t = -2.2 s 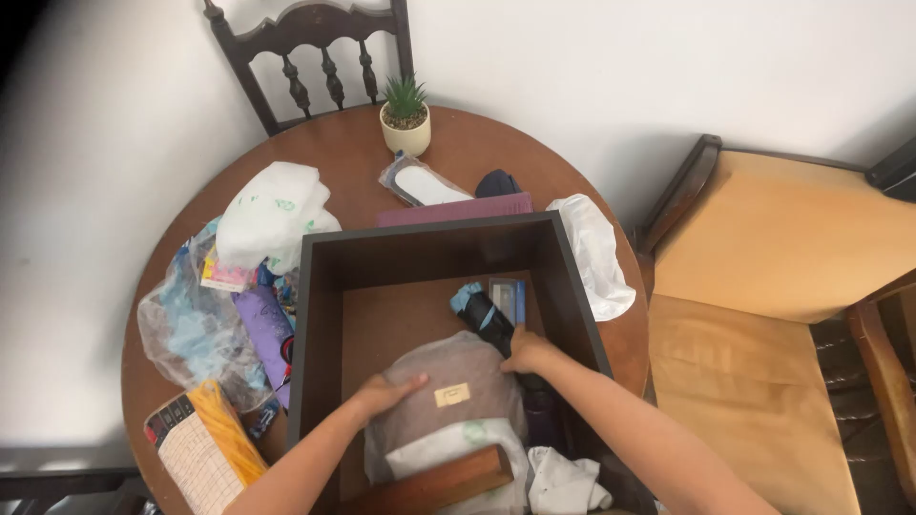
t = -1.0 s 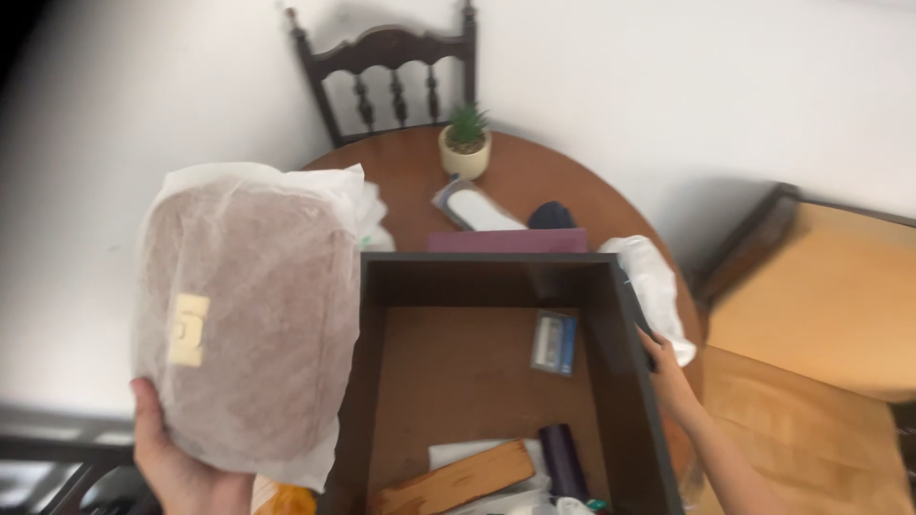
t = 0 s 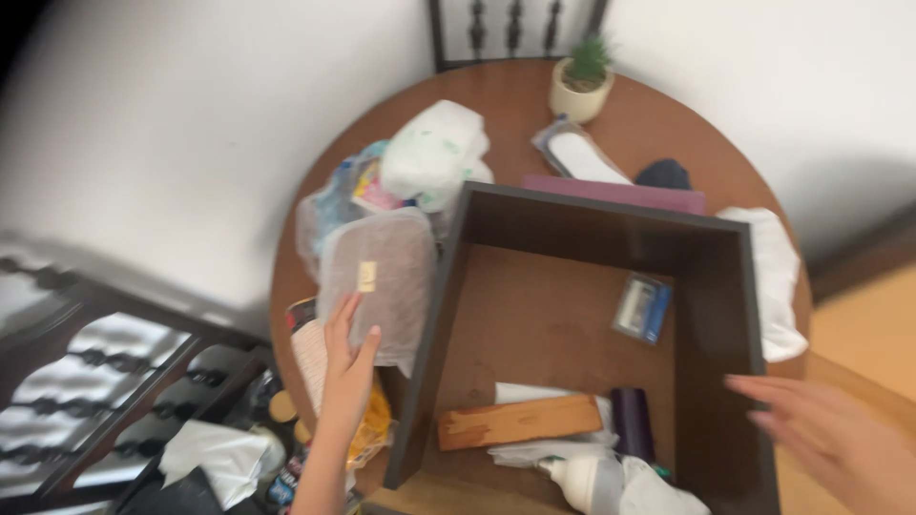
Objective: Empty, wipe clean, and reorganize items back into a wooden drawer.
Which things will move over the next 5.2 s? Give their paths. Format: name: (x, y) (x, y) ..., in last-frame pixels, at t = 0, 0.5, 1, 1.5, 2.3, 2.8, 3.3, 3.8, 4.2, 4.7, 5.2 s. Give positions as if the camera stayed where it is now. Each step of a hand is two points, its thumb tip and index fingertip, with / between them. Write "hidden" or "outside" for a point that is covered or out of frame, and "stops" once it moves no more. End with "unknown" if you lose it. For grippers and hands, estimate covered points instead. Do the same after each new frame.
brown pouch in translucent wrap: (379, 286) (368, 253) stops
long reddish wooden case: (520, 422) (527, 415) (525, 392) (408, 270) (339, 272) (360, 261) (390, 260) (381, 289) stops
purple thread spool: (633, 423) (628, 441) (653, 402) (818, 351) (778, 387) stops
folded white plastic bag with green print: (551, 398) (551, 398) (551, 398) (551, 398) (551, 398) (551, 398) (551, 398) (551, 398) (581, 344) (792, 108) outside
white light bulb: (584, 481) (584, 481) (584, 481) (584, 481) (584, 481) (584, 481) (584, 481) (579, 455) (574, 435) outside (833, 365)
left hand: (379, 327)/(359, 297) (536, 424)/(538, 392) (557, 390)/(541, 325) (378, 216)/(418, 219) (330, 251)/(355, 244) (375, 267)/(348, 237) (399, 265)/(382, 234) (491, 453)/(525, 455) (532, 358)/(539, 340) (611, 186)/(635, 144) (740, 203)/(747, 142)
right hand: (768, 418)/(751, 382) (633, 428)/(614, 415) (676, 425)/(637, 385) (781, 375)/(787, 310) (743, 394)/(762, 370) (835, 390)/(857, 367) (795, 420)/(794, 381) (601, 471)/(592, 441) (597, 478)/(564, 411) (859, 331)/(906, 294) (768, 385)/(808, 351)

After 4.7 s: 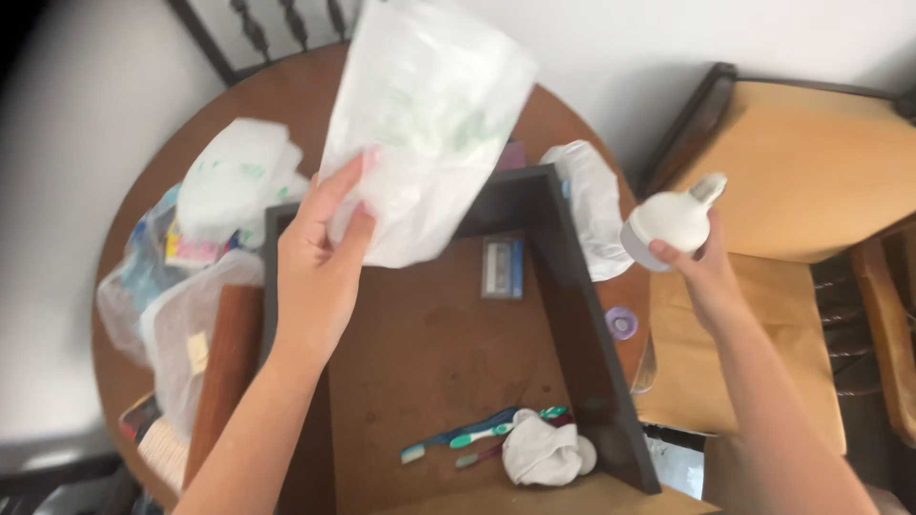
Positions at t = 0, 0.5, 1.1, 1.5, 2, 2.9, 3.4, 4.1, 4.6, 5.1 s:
folded white plastic bag with green print: (422, 129) (542, 134) (436, 144) (425, 141) stops
white light bulb: (671, 225) (634, 290) stops
cassette tape in blue case: (502, 267) (502, 267) (502, 267) (517, 269) (545, 280) (641, 367) (642, 336) (642, 336) (642, 336) hidden
white cloth with grey band: (541, 449) (541, 449) (541, 449) (541, 449) (541, 449) (553, 422) (517, 337) (688, 357) (685, 355) (701, 337)
bunch of colorful toothbrushes: (479, 435) (479, 435) (479, 435) (479, 435) (479, 435) (479, 435) (479, 435) (508, 412) (569, 403) (556, 397)
small white plastic bottle: (584, 455) (584, 455) (584, 455) (584, 455) (584, 455) (584, 455) (584, 455) (584, 455) (584, 455) (566, 416)
left hand: (372, 213)/(378, 164) (509, 182)/(496, 122) (456, 176)/(477, 178) (535, 288)/(525, 250) (543, 297)/(525, 261) (529, 435)/(545, 416) (518, 317)/(518, 324) (503, 432)/(502, 386) (563, 437)/(579, 394) (558, 444)/(564, 398)
right hand: (652, 250)/(678, 203) (623, 308)/(641, 268) (699, 327)/(705, 285) (702, 320)/(697, 291) (710, 341)/(695, 314) (633, 392)/(641, 376) (680, 369)/(690, 358) (719, 346)/(698, 325) (706, 351)/(697, 325) (737, 349)/(723, 307)

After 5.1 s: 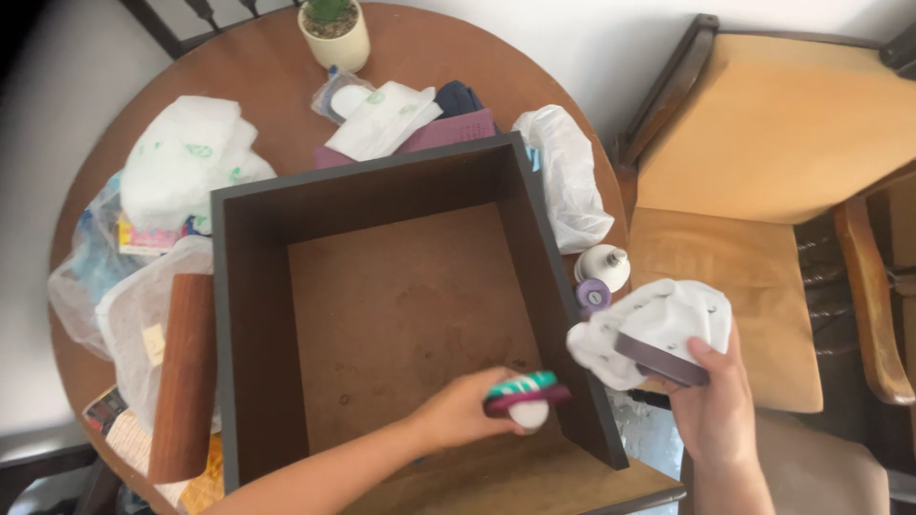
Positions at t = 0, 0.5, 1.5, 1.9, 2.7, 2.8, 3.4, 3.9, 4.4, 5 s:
white cloth with grey band: (655, 333) (652, 329) (585, 337) (593, 322) (605, 300) (605, 299) (561, 335) (530, 359) (219, 488) (278, 440)
bunch of colorful toothbrushes: (518, 393) outside (113, 378) outside outside outside (245, 424) (160, 454) stops
small white plastic bottle: (528, 412) (37, 391) (129, 342) (68, 460) (292, 497) (291, 505) (266, 514) stops
left hand: (521, 441)/(529, 393) (63, 384)/(30, 379) (161, 343)/(119, 343) (108, 459)/(63, 456) outside/(282, 508) outside/(278, 514) (266, 428)/(249, 429) (198, 446)/(234, 413) outside outside
right hand: (694, 344)/(684, 299) (676, 341)/(690, 299) (603, 339)/(620, 303) unknown

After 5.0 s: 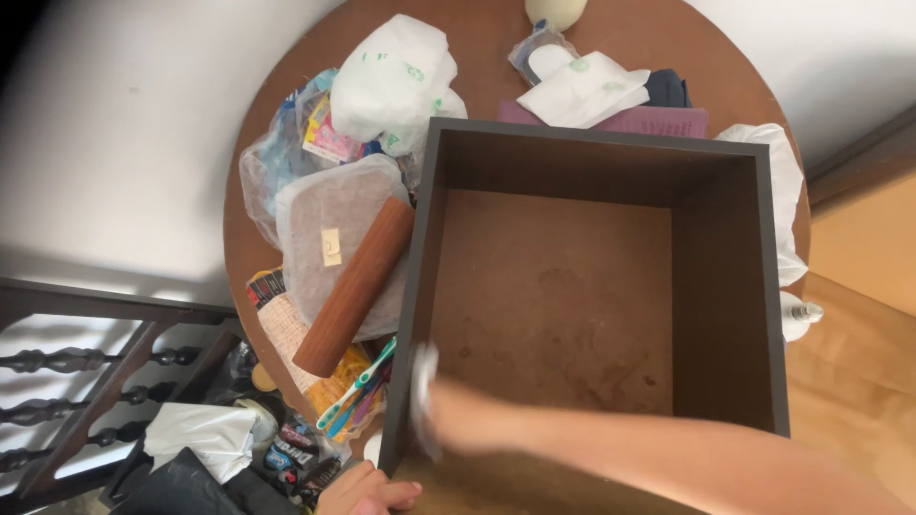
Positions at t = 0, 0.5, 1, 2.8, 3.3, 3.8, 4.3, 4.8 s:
white cloth with grey band: (425, 401) (447, 383) (487, 347) (711, 364) (548, 172) (532, 218) (646, 272) (572, 449)
left hand: (385, 486)/(404, 481) (410, 490)/(409, 482) (392, 496)/(412, 485) unknown
right hand: (425, 398)/(413, 390) (469, 397)/(437, 390) (507, 363)/(480, 372) (721, 362)/(709, 360) (565, 195)/(547, 188) (562, 226)/(544, 214) (652, 300)/(632, 256) (574, 452)/(556, 438)

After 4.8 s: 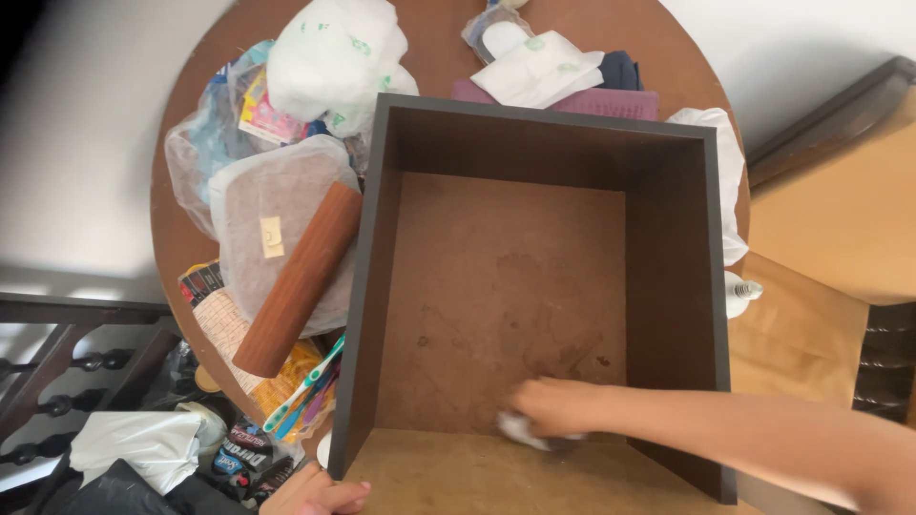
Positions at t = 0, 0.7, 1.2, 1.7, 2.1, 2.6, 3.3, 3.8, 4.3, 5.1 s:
long reddish wooden case: (298, 279) (298, 279) (298, 279) (298, 279) (298, 279) (298, 279) (298, 279) (298, 279) (298, 279) (295, 333)
white cloth with grey band: (532, 429) (539, 299) (493, 303) (531, 369) outside outside outside (479, 470) (466, 502) (466, 502)
left hand: (354, 491)/(352, 478) (313, 482)/(356, 470) (315, 485)/(358, 473) (342, 477)/(374, 479) (523, 509)/(489, 449) outside outside (461, 508)/(446, 468) (204, 470)/(246, 440) (317, 397)/(278, 326)
right hand: (534, 432)/(517, 420) (546, 336)/(518, 326) (502, 329)/(482, 316) (533, 360)/(505, 347) outside/(563, 487) outside/(568, 476) outside/(582, 505) outside/(597, 510) (619, 514)/(601, 500) (594, 462)/(575, 445)

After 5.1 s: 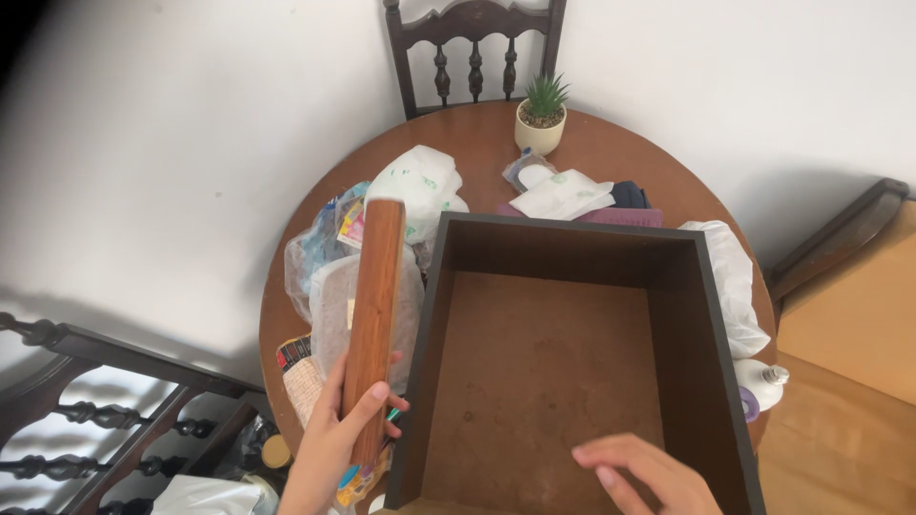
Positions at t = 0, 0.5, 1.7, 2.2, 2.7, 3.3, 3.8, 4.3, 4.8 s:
long reddish wooden case: (374, 332) (526, 368) (522, 425) (508, 452) (504, 451) stops
small white plastic bottle: (392, 479) (392, 479) (392, 479) (392, 479) (392, 479) (364, 487) (339, 494) (308, 480) (284, 499)
left hand: (384, 382)/(359, 336) (538, 485)/(466, 387) (375, 426)/(398, 403) (383, 431)/(403, 408) (335, 438)/(346, 423) (388, 493)/(384, 453) (347, 490)/(316, 460) (350, 473)/(301, 451) (261, 495)/(287, 448)
right hand: (603, 467)/(587, 454) (511, 384)/(518, 326) (516, 447)/(502, 398) (500, 472)/(484, 428) (504, 465)/(490, 423) (607, 427)/(579, 384) (613, 437)/(592, 400) (632, 416)/(603, 387) (634, 427)/(608, 400)

